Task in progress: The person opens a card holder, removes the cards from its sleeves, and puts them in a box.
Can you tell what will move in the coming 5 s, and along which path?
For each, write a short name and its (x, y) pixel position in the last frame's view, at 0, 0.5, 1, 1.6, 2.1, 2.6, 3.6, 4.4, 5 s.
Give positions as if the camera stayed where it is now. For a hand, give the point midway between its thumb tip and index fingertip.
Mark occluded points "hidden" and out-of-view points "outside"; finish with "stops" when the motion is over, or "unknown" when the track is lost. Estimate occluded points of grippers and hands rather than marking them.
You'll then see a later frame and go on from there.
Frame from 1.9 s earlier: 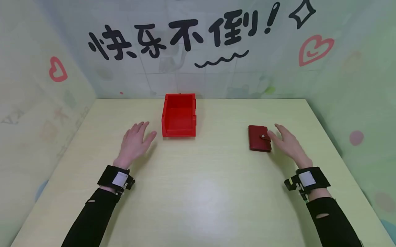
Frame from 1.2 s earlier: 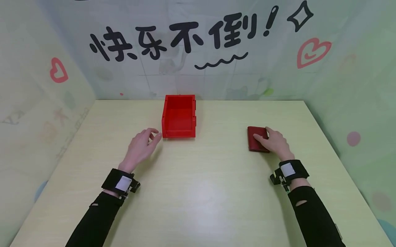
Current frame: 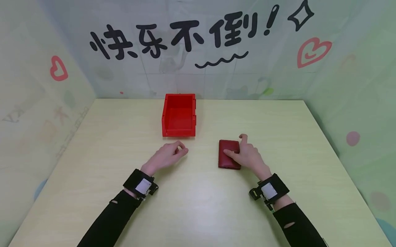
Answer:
dark red card holder: (230, 154) (214, 159) (210, 162) (211, 162) (210, 162) (211, 163) stops
left hand: (184, 151) (198, 156) (197, 159) (199, 160) (199, 161) (200, 161) (206, 160) (218, 158) (212, 156)
right hand: (229, 144) (214, 158) (210, 160) (212, 160) (213, 160) (225, 157) (222, 162) (223, 161) (222, 158)

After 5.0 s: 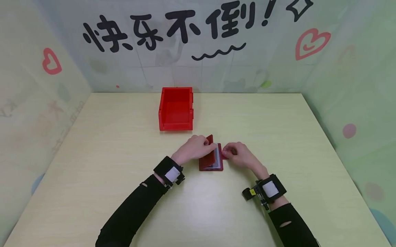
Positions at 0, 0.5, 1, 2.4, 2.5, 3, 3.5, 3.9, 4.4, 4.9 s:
dark red card holder: (211, 157) (206, 157) (200, 156) stops
left hand: (209, 150) (192, 142) (183, 148) (198, 148) (198, 148) (199, 146) (200, 149) (199, 148) (197, 148) (197, 154)
right hand: (219, 152) (216, 154) (216, 153) (213, 152) stops

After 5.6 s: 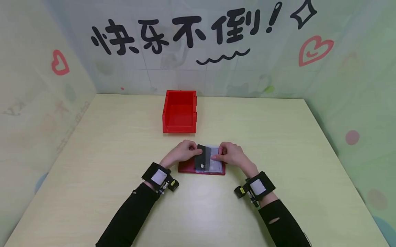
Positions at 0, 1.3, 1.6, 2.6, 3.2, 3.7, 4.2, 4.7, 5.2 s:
plain black card: (202, 158) (182, 131) (181, 122) (184, 113) (185, 118) stops
left hand: (197, 151) (179, 126) (177, 118) (181, 110) (183, 118) (182, 118) (183, 118) (191, 124) (203, 151)

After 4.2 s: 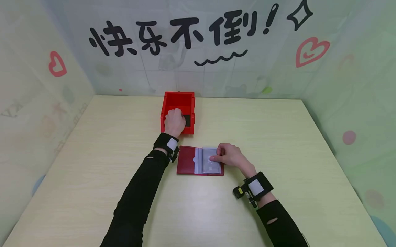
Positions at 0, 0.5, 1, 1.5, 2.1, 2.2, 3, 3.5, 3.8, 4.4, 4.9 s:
left hand: (182, 118) (189, 125) (201, 151) (203, 153) (203, 153) (203, 153) (201, 154) (202, 154) (203, 154) (203, 154) (196, 152)

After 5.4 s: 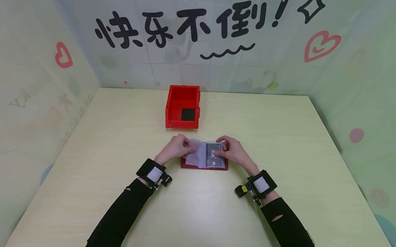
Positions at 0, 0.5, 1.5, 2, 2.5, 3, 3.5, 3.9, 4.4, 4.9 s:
left hand: (192, 150) (190, 146) (205, 145) (206, 146) (205, 146) (206, 145) (207, 147) (206, 149) stops

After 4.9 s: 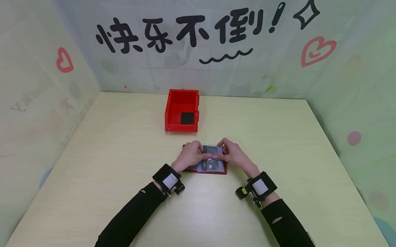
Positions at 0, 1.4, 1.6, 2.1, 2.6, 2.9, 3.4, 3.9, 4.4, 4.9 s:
black VIP card: (210, 158) (193, 149) (193, 145) (188, 125) (185, 114) (186, 114) (187, 117) stops
left hand: (204, 153) (189, 141) (187, 137) (182, 121) (179, 109) (180, 109) (182, 115) (184, 118) (186, 120) (194, 134)

